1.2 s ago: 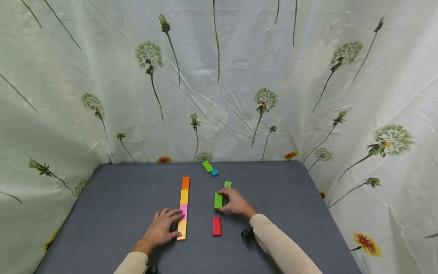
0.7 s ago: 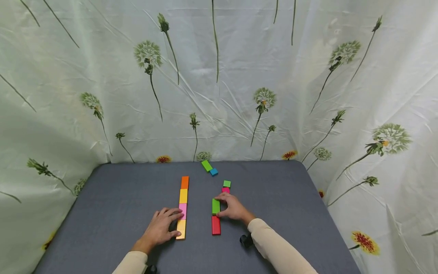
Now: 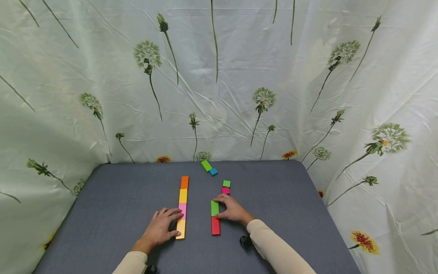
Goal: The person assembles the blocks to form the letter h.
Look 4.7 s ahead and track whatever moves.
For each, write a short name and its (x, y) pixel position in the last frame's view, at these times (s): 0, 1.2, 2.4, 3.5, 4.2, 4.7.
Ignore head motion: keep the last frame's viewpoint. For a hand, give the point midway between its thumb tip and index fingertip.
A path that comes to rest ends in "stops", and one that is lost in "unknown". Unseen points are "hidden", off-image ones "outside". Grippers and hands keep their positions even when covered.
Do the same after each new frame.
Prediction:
long green block: (206, 165) (206, 165) (206, 165) (204, 166) (205, 174) (205, 185)
right hand: (211, 210) (212, 224) (204, 172) (204, 169) (203, 177) (204, 187)

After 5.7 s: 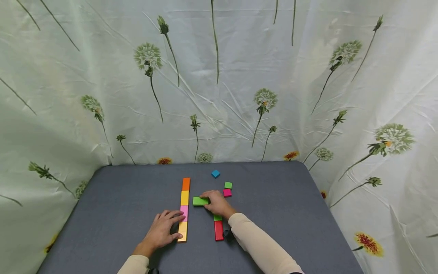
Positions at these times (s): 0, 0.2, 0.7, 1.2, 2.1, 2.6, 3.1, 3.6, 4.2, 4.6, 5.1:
right hand: (199, 203) (199, 204) (197, 203) (196, 203) (195, 203) (195, 203) (195, 202) (215, 193) (224, 194) (224, 196) (219, 197)

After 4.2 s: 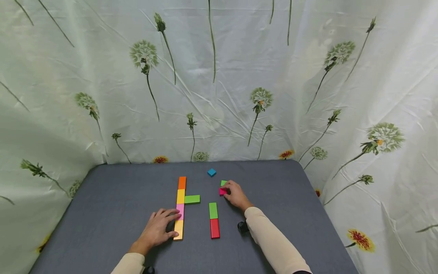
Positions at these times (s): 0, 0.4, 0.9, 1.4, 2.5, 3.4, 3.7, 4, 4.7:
small magenta square block: (223, 192) (223, 192) (217, 193) (208, 197) (204, 198) stops
right hand: (220, 193) (221, 194) (215, 195) (205, 199) (201, 200) (214, 188) (220, 186) (222, 186) (218, 191)

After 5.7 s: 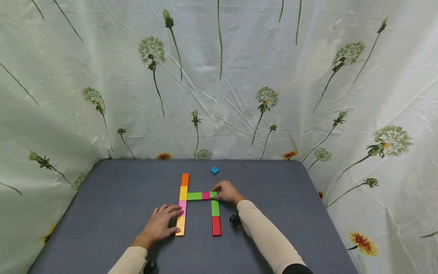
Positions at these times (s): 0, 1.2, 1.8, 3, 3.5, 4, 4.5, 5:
right hand: (211, 196) (211, 197) (211, 199) (215, 225) unknown

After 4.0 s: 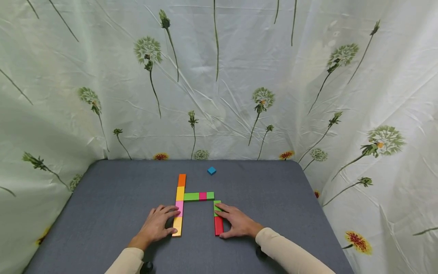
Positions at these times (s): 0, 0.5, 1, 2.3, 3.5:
small blue square block: (211, 170) (211, 170) (211, 170) (212, 175) (220, 195)

